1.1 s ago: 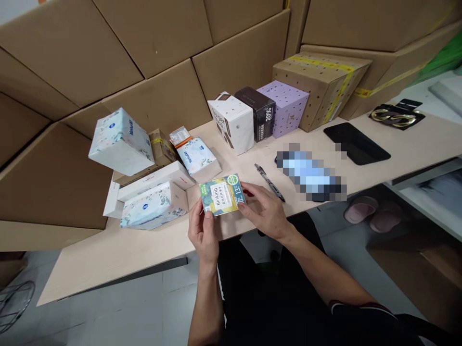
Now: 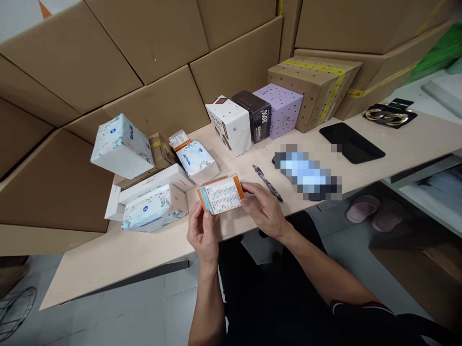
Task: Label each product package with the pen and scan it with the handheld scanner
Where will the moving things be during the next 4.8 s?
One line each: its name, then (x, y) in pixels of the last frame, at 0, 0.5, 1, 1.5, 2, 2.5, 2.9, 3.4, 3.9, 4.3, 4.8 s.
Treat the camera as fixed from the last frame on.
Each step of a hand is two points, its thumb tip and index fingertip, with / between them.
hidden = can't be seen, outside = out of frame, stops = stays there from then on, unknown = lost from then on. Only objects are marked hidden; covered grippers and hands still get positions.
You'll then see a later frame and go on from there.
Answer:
black and clear pen: (267, 183) (267, 183) (267, 183) (267, 183) (267, 183) (259, 168) (264, 160) (247, 159) (244, 160) (255, 167) (252, 173)
left hand: (208, 213)/(203, 203) (213, 212)/(206, 205) (209, 211)/(207, 204) (210, 220)/(195, 209) (220, 216)/(206, 205) (222, 216)/(209, 206) stops
right hand: (241, 202)/(238, 185) (244, 197)/(241, 181) (242, 197)/(241, 183) (239, 216)/(240, 199) (254, 191)/(253, 191) (259, 178)/(263, 180) (248, 164)/(244, 167) (230, 168)/(232, 172) (230, 170)/(232, 173) (250, 173)/(252, 173) (261, 179)/(270, 174)

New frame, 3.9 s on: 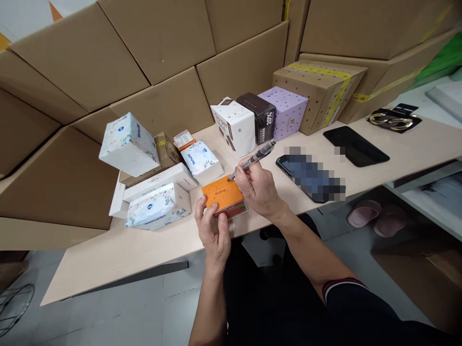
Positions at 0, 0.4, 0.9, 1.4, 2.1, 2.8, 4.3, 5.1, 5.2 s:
orange printed product box: (222, 197) (224, 196) (223, 196) (224, 197) (225, 202) (225, 202) (225, 202) (228, 203) (239, 191)
black and clear pen: (253, 160) (262, 168) (259, 173) (260, 183) stops
rugged black handheld scanner: (310, 177) (310, 177) (310, 177) (305, 174) (277, 205) (253, 219) (306, 172) (310, 175) (310, 175)
left hand: (221, 216)/(216, 206) (224, 215)/(216, 205) (224, 215)/(215, 204) (225, 217)/(213, 204) (239, 226)/(255, 207) (219, 214)/(240, 197) (201, 223)/(198, 213) (227, 222)/(212, 193) (231, 217)/(214, 188)
right hand: (237, 169)/(238, 173) (255, 173)/(257, 173) (265, 180)/(274, 175) (299, 189)/(315, 164) (275, 229)/(302, 191) (258, 239)/(274, 208) (300, 184)/(316, 164) (247, 222)/(238, 180) (253, 213)/(248, 171)

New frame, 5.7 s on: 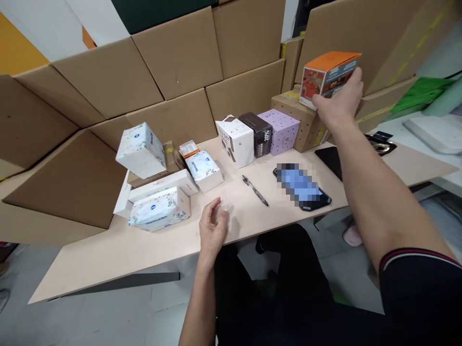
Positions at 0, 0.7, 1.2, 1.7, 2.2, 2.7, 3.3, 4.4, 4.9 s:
white floral tissue pack: (204, 170) (200, 166) (221, 199) (226, 198) (220, 193) (217, 195) (218, 198) (221, 193) (221, 195)
left hand: (223, 210)/(220, 200) (211, 209)/(206, 204) (192, 210)/(190, 201) (184, 217)/(195, 201) (186, 210)/(198, 195) (190, 210)/(194, 193) (207, 215)/(196, 196) (212, 214)/(196, 195) (207, 213)/(196, 202)
right hand: (312, 90)/(350, 57) (193, 182)/(205, 162) (247, 203)/(232, 185) (242, 196)/(246, 181) (237, 201)/(241, 181) (237, 202)/(238, 184) (239, 200)/(239, 186) (242, 201)/(246, 183) (241, 203)/(244, 181)

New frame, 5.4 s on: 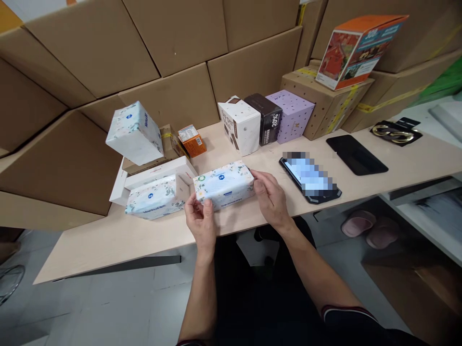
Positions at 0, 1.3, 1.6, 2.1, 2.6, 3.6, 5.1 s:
white floral tissue pack: (224, 185) (219, 184) (220, 184) (222, 183) (224, 182) (225, 184) (213, 190)
black and clear pen: hidden (248, 163) (248, 163) (246, 164) (288, 167) (263, 200) (263, 200)
rugged black handheld scanner: (310, 179) (310, 179) (310, 179) (310, 179) (310, 179) (306, 176) (257, 200)
left hand: (207, 199)/(196, 193) (222, 200)/(216, 188) (222, 201)/(216, 188) unknown
right hand: (256, 182)/(250, 168) (233, 168)/(230, 174) (233, 168)/(232, 175) (232, 169)/(231, 176) (268, 163)/(262, 159) (291, 190)/(317, 165) (258, 220)/(284, 189)

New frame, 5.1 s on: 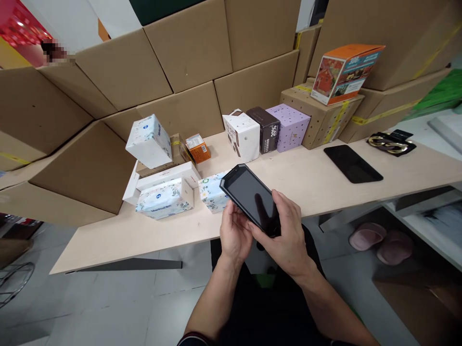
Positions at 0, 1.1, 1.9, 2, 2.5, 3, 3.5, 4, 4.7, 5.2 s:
white floral tissue pack: (215, 191) (215, 191) (215, 191) (215, 191) (226, 187) (218, 188) (294, 88) (292, 102) stops
orange printed product box: (198, 148) (198, 148) (198, 148) (198, 148) (198, 148) (198, 148) (198, 148) (198, 148) (199, 150) (220, 187)
rugged black handheld scanner: (251, 199) (250, 197) (292, 179) (293, 179) (291, 184) stops
left hand: (231, 199)/(239, 199) (229, 198)/(239, 194) (208, 207)/(196, 192) (211, 208)/(201, 191) (214, 205)/(206, 193) (207, 206)/(189, 196) (211, 205)/(196, 194) (212, 206)/(199, 195) (211, 206)/(204, 196) (209, 201)/(210, 191)
right hand: (254, 219)/(274, 190) (253, 218)/(272, 189) (288, 191)/(306, 167) (289, 191)/(305, 168) (257, 192)/(260, 160) (237, 193)/(224, 170) (292, 95)/(321, 73) (217, 137)/(213, 131) (197, 158)/(200, 145) (222, 203)/(223, 190)

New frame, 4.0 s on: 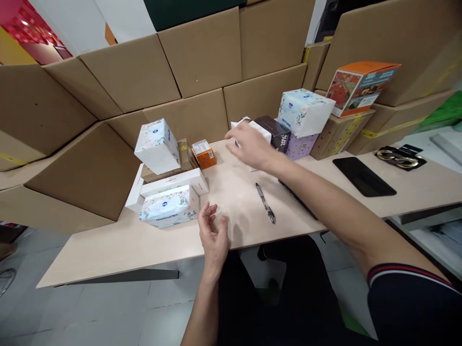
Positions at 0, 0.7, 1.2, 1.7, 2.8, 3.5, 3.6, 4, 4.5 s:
orange printed product box: (204, 154) (206, 156) (232, 197) (231, 196) (229, 202) (232, 201) (232, 200) (232, 197) (241, 193)
black and clear pen: (265, 203) (265, 203) (265, 203) (265, 203) (259, 191) (262, 203) (259, 205) (256, 201) (257, 191)
left hand: (223, 216)/(209, 203) (221, 216)/(213, 205) (220, 211)/(219, 200) (213, 213)/(220, 200) (223, 212)/(203, 197) (231, 211)/(211, 195) (226, 211)/(212, 197) (225, 212)/(215, 199) (231, 209)/(227, 195)
right hand: (230, 144)/(226, 138) (204, 163)/(208, 150) (236, 214)/(236, 200) (221, 208)/(232, 194) (264, 197)/(258, 184) (253, 207)/(248, 202) (250, 208)/(245, 201) (244, 209)/(247, 193) (253, 196)/(248, 202)

